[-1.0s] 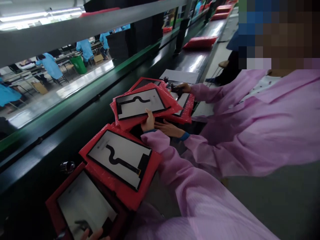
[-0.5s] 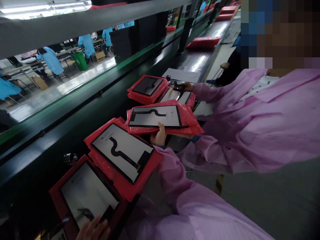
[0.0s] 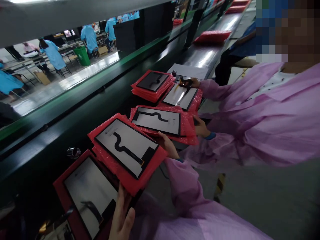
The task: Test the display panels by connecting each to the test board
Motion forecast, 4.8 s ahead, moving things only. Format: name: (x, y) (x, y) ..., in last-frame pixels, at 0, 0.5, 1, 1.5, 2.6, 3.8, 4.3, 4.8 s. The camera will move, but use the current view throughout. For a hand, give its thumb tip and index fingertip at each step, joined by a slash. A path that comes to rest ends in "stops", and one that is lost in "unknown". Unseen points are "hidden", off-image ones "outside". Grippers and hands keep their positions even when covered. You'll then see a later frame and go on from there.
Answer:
silver-backed display panel: (91, 194) (91, 194) (91, 194) (91, 194) (91, 194) (99, 200) (97, 209) outside
curved black flex cable: (91, 207) (91, 207) (91, 207) (91, 207) (91, 207) (97, 214) (89, 229) hidden
left hand: (130, 207)/(118, 183) (132, 199)/(120, 180) (131, 199)/(121, 179) (127, 232)/(126, 214) outside/(79, 238) outside/(109, 232) outside outside

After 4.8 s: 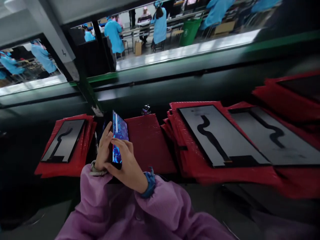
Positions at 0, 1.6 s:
left hand: (111, 133)/(111, 125) (108, 137)/(112, 133)
right hand: (107, 165)/(110, 144) (117, 177)/(124, 147)

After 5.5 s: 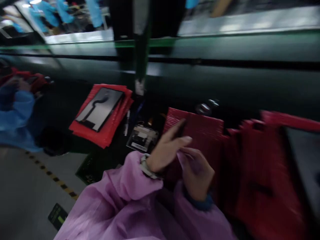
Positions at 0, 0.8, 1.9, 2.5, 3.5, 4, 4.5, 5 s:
silver-backed display panel: (178, 143) (182, 140) (197, 149) (210, 157) (196, 136) stops
curved black flex cable: hidden hidden hidden (189, 159) (186, 140) (182, 144) (183, 140) (186, 135)
orange test board ribbon cable: hidden hidden hidden (154, 128) (170, 119) (166, 132) (167, 133) (158, 113)
left hand: (191, 139)/(191, 120) (200, 138)/(194, 118) (146, 148)/(153, 142) (157, 159)/(165, 153) (169, 124)/(176, 117) (169, 128)/(166, 130) (172, 129)/(167, 132) (173, 137)/(176, 135)

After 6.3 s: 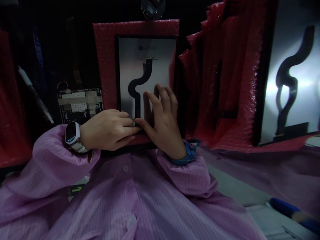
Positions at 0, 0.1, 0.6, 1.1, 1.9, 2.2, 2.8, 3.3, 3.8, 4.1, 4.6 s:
curved black flex cable: (133, 87) (132, 87) (174, 71) (143, 93) (142, 103) (142, 105) (135, 86) stops
left hand: (135, 135)/(137, 131) (135, 136)/(137, 132) (134, 135)/(134, 134) (133, 136)/(132, 134) (132, 136)/(130, 136) (132, 136)/(130, 136) (133, 133)/(134, 130) (135, 129)/(129, 127) (136, 129)/(131, 124) (136, 129)/(129, 122) (129, 137)/(137, 132)
right hand: (136, 117)/(144, 93) (136, 116)/(144, 92) (172, 101)/(183, 78) (142, 116)/(142, 114) (141, 118)/(142, 120) (142, 118)/(141, 119) (152, 115)/(146, 101) (149, 126)/(134, 121) (149, 127)/(134, 121) (147, 126)/(133, 121) (145, 125)/(131, 122)

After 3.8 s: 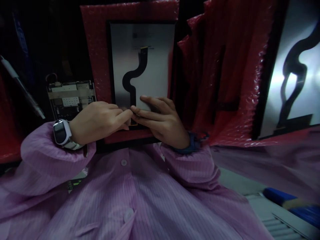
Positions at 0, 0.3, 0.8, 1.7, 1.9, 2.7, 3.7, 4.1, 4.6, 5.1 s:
curved black flex cable: (127, 80) (127, 78) (126, 79) (125, 79) (124, 75) (138, 65) (123, 80) (124, 78) (124, 92) (119, 96)
orange test board ribbon cable: (66, 57) (66, 57) (66, 57) (66, 57) (66, 57) hidden (33, 44) outside (75, 77) (94, 86)
left hand: (131, 124)/(126, 118) (130, 123)/(124, 117) (124, 132)/(132, 127) (122, 131)/(133, 125) (120, 131)/(131, 124) (124, 131)/(136, 117) (55, 47)/(17, 0) (4, 13)/outside (87, 74)/(93, 78) (92, 84)/(93, 95)
right hand: (144, 122)/(129, 116) (143, 120)/(128, 115) (141, 119)/(126, 116) (141, 120)/(129, 118) (138, 119)/(124, 116) (136, 98)/(134, 71) (124, 67)/(124, 8) (134, 25)/(104, 70) (98, 90)/(118, 97) (109, 86)/(117, 97)

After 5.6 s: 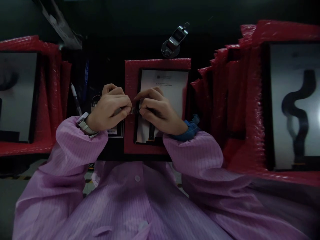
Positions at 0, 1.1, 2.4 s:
curved black flex cable: (147, 114) (148, 117) (152, 119)
orange test board ribbon cable: (130, 109) (130, 111) (118, 102)
left hand: (129, 109)/(128, 114) (135, 111)/(128, 113) (115, 132)/(117, 130)
right hand: (140, 110)/(144, 116) (139, 110)/(144, 116) (169, 128)/(170, 115)

